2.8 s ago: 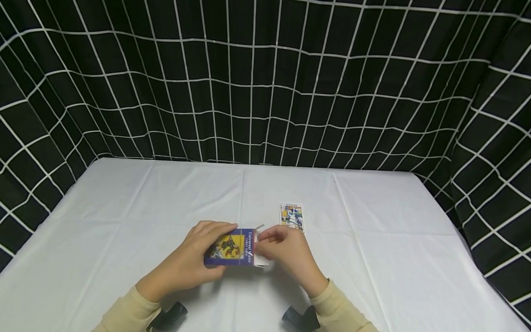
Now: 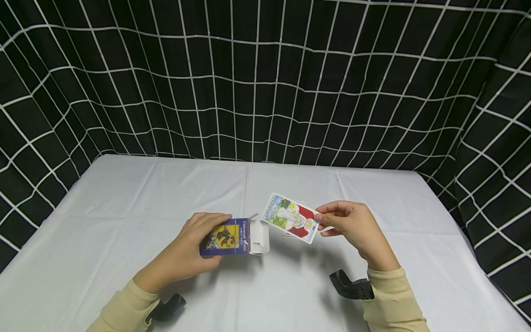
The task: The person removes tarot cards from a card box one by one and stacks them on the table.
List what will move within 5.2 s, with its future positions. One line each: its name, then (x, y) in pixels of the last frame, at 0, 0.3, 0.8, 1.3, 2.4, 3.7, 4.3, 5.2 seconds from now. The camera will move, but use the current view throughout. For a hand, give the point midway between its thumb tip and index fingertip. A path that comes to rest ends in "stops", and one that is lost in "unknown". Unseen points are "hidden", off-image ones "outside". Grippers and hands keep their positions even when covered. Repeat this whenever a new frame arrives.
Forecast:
tarot card with red-winged white angel: (291, 218) (293, 215) (294, 210) (294, 207) (294, 215) stops
right hand: (323, 211) (323, 212) (320, 214) (317, 215) (311, 224) (313, 230) (313, 231) (289, 227)

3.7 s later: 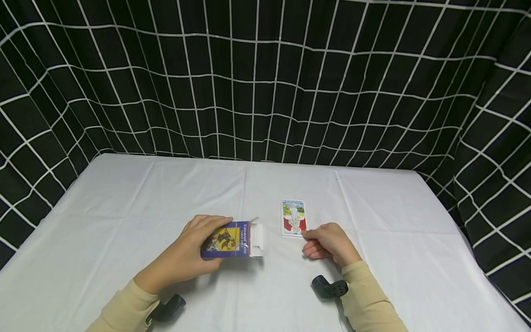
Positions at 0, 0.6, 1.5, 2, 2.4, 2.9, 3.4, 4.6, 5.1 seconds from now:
dark tarot card with red devil: hidden hidden hidden hidden hidden hidden hidden (257, 238) (269, 236)
right hand: (312, 230) (312, 230) (288, 226) (280, 228) (275, 228) (270, 230) (269, 233) (286, 220) (300, 217)

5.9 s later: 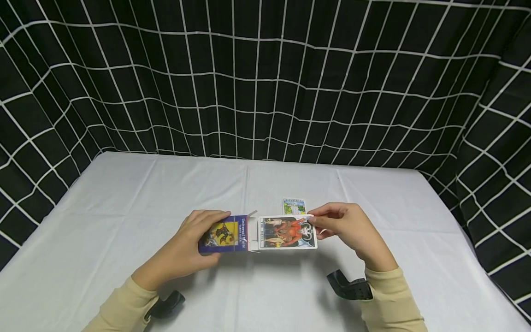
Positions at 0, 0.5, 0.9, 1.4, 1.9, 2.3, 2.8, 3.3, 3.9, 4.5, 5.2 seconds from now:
dark tarot card with red devil: (287, 232) (292, 222) (300, 207) (297, 203) (298, 203) (295, 210) (294, 214) stops
right hand: (317, 214) (323, 209) (328, 210) (321, 214) (316, 213) (313, 220) (311, 223) (316, 227) (319, 221) (305, 213) (305, 213)

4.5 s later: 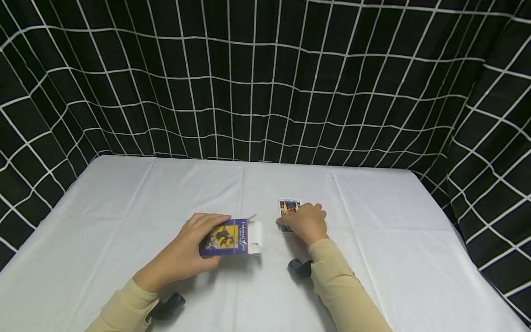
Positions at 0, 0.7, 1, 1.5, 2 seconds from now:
purple tarot card box: (225, 237) (223, 236) (223, 236) (220, 234) (216, 228)
right hand: (301, 213) (301, 213) (308, 208) (318, 213) (322, 219)

